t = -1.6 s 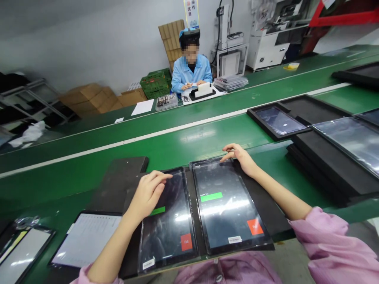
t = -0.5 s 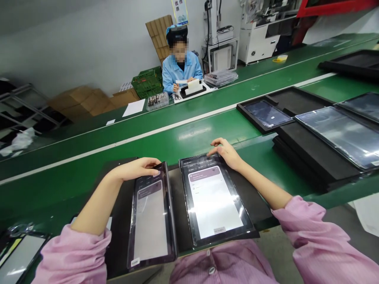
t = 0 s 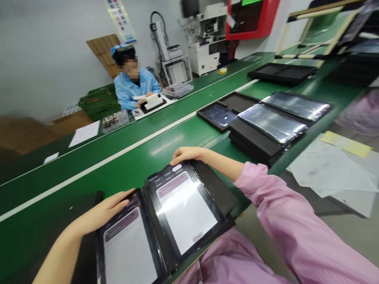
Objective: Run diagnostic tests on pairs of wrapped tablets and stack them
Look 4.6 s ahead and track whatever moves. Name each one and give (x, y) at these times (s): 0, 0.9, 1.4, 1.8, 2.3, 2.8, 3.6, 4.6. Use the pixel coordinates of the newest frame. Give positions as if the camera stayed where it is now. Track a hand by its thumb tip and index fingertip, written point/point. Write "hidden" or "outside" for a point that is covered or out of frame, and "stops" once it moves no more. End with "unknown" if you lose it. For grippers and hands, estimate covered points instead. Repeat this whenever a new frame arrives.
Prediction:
plastic-wrapped tablet: (129, 246) (128, 257) stops
plastic-wrapped tablet: (184, 207) (190, 212) stops
left hand: (132, 199)/(138, 191) (127, 195)/(134, 185) (150, 210)/(154, 206) (143, 208)/(153, 201) (146, 206)/(154, 199) (146, 204)/(154, 199) (108, 258)/(111, 224) outside/(102, 262)
right hand: (167, 166)/(177, 165) (188, 166)/(189, 161) (200, 185)/(203, 179) (202, 185)/(204, 177) (200, 182)/(203, 175) (201, 181)/(202, 175) (205, 204)/(198, 201) (216, 188)/(203, 182)

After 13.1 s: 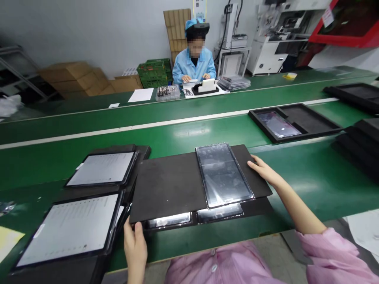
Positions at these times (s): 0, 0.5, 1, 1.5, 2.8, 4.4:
plastic-wrapped tablet: (223, 174) (229, 194) stops
black foam tray: (198, 184) (197, 202) (199, 199) stops
left hand: (143, 215)/(138, 211) (129, 237)/(131, 231) (162, 234)/(162, 227) (216, 211)/(206, 181) (218, 222)/(203, 182) (216, 215)/(208, 183)
right hand: (246, 161)/(246, 156) (257, 185)/(256, 180) (239, 183)/(231, 177) (248, 161)/(237, 155) (237, 196)/(222, 189) (225, 187)/(217, 183)

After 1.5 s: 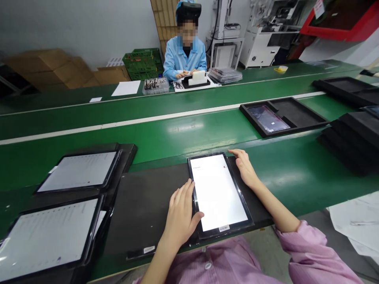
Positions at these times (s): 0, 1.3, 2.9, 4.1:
left hand: (204, 213)/(193, 182) (205, 225)/(190, 183) (203, 218)/(195, 184) (187, 209)/(183, 181)
right hand: (237, 159)/(227, 152) (224, 197)/(210, 189) (212, 188)/(204, 184) (212, 153)/(216, 159)

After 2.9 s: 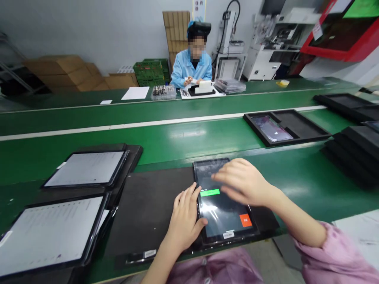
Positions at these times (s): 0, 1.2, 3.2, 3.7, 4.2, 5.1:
plastic-wrapped tablet: (223, 200) (223, 200) (226, 186) (218, 190) (220, 193) (223, 197)
left hand: (208, 221)/(201, 186) (192, 212)/(188, 183) unknown
right hand: (218, 191)/(210, 186) (218, 157)/(221, 164) (206, 153)/(216, 155) (202, 151)/(203, 149) unknown

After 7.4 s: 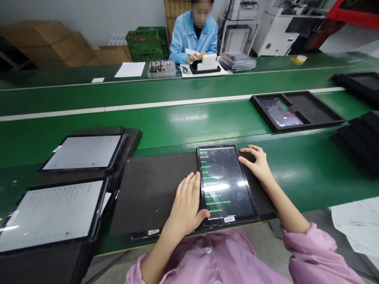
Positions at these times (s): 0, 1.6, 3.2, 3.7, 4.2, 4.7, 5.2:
plastic-wrapped tablet: (225, 185) (340, 148) (353, 139) (335, 139) hidden hidden hidden
black foam tray: (191, 192) (294, 153) (331, 151) (311, 168) stops
black foam tray: hidden (213, 188) (213, 188) (213, 188) (213, 188) (207, 182) (203, 179)
plastic-wrapped tablet: hidden hidden (163, 198) (163, 198) (163, 198) (165, 184) (164, 184)
plastic-wrapped tablet: hidden (212, 192) (212, 192) (212, 192) (212, 192) (213, 178) (213, 177)
left hand: (213, 218)/(199, 175) (251, 167)/(234, 162) (147, 200)/(152, 193) (184, 163)/(180, 156) unknown
right hand: (237, 157)/(238, 153) (329, 186)/(328, 177) (279, 159)/(277, 155) (218, 171)/(221, 159) (242, 177)/(243, 163) (252, 179)/(248, 169) (241, 157)/(243, 150)

